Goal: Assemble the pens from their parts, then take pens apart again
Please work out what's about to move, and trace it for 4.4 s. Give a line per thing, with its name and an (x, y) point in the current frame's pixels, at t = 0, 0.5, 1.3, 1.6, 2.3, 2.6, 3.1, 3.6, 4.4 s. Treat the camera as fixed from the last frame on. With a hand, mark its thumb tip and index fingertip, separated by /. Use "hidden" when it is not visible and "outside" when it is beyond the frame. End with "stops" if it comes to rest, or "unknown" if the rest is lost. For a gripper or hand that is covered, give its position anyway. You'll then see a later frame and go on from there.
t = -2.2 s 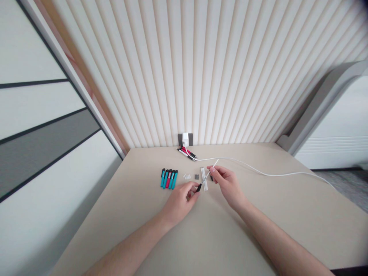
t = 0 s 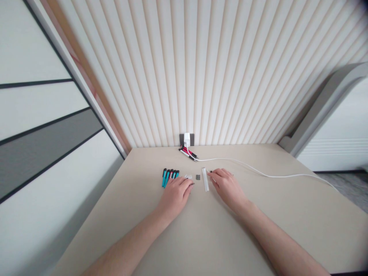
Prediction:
white ink refill: (209, 176) (210, 184) (208, 183) (208, 185) (203, 178) (202, 178) (202, 179) (201, 182) (202, 176)
left hand: (192, 187)/(193, 187) (192, 187)/(193, 187) (193, 187)/(194, 188) (193, 188)/(194, 188) (190, 187)/(192, 176) (191, 188)/(193, 177) (192, 188)/(192, 179) (191, 189)/(192, 180) (194, 191)/(194, 189)
right hand: (213, 178)/(207, 176) (213, 182)/(207, 181) (212, 184)/(206, 182) (203, 183)/(198, 181) (205, 172)/(205, 178) (203, 174)/(203, 179) (207, 175)/(204, 177) (208, 179)/(202, 180) (200, 182)/(199, 187)

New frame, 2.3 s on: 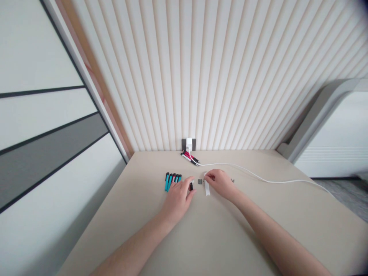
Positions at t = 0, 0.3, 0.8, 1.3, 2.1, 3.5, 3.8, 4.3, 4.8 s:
black pen grip section: (191, 186) (191, 187) (191, 187) (191, 188) (197, 190) (200, 192) (200, 193) (201, 191) (201, 188)
left hand: (193, 191)/(195, 180) (194, 192)/(196, 182) (194, 192)/(195, 183) (194, 193)/(195, 184) (197, 195)/(197, 193) (196, 195)/(194, 197) (197, 197)/(195, 196) (196, 193)/(192, 201) (194, 191)/(192, 199)
right hand: (207, 176)/(208, 182) (205, 178)/(205, 184) (209, 180)/(206, 182) (210, 184)/(204, 184) (203, 187)/(202, 191) (205, 191)/(203, 196) (204, 191)/(203, 198) (204, 190)/(202, 191) (206, 189)/(201, 188)

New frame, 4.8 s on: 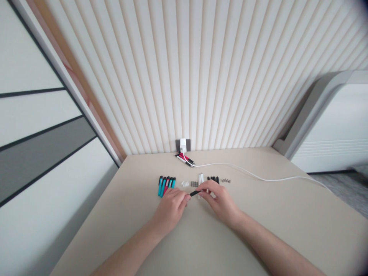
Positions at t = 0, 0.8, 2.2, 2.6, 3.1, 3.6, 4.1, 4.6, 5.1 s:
black pen grip section: (194, 193) (208, 181) stops
small metal pen tip: hidden (190, 196) (191, 200) (190, 201) (191, 204) (187, 200) (215, 172) (232, 179) (231, 179)
left hand: (189, 196)/(187, 205) (190, 199)/(190, 201) (193, 203)/(191, 205) (192, 203)/(190, 205) (191, 205)/(189, 208) (194, 206)/(194, 207) (188, 198)/(192, 198) (187, 197)/(191, 198) (162, 177)/(164, 176)
right hand: (201, 193)/(196, 192) (209, 183)/(206, 181) (208, 186)/(205, 184) (204, 188)/(199, 186) (196, 207)/(192, 206) (199, 205)/(188, 200) (220, 175)/(214, 173) (236, 181)/(235, 181) (234, 181)/(231, 180)

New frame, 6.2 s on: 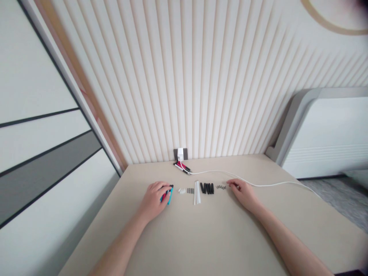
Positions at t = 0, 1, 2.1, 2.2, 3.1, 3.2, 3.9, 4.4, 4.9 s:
red pen with black grip: (184, 166) hidden (186, 202) stops
small metal pen tip: hidden hidden hidden hidden hidden hidden (192, 199) (228, 183) (227, 184)
left hand: (170, 193)/(173, 190) (183, 204)/(185, 207) (185, 204)/(186, 203) (186, 206)/(186, 205) (185, 208)/(183, 207) (185, 208)/(183, 207) (183, 206)/(185, 202) (181, 203)/(185, 201) (183, 205)/(187, 204)

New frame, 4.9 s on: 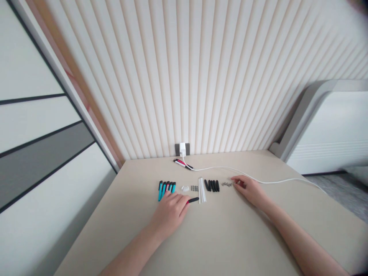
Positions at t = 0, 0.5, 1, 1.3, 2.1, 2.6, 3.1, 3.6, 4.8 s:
right hand: (236, 185)/(231, 180) (235, 186)/(230, 181) (231, 187)/(228, 182) (230, 185)/(227, 183) (226, 185)/(221, 181) (225, 186)/(221, 182) (223, 186)/(219, 186) stops

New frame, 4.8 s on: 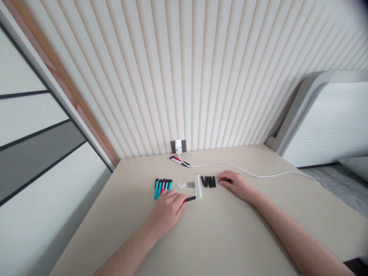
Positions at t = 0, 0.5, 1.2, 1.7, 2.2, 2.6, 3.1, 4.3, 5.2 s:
left hand: (185, 202)/(188, 201) (186, 202)/(188, 201) (185, 203)/(187, 200) (185, 203)/(187, 201) (185, 203)/(187, 201) (184, 201)/(184, 200) (180, 197)/(182, 194) stops
right hand: (220, 182)/(216, 181) (220, 182)/(217, 182) (220, 177)/(217, 175) (219, 180)/(218, 181) (218, 181)/(214, 179) (191, 195)/(194, 203) (203, 189)/(205, 201) (202, 194)/(199, 193) (203, 196)/(195, 193)

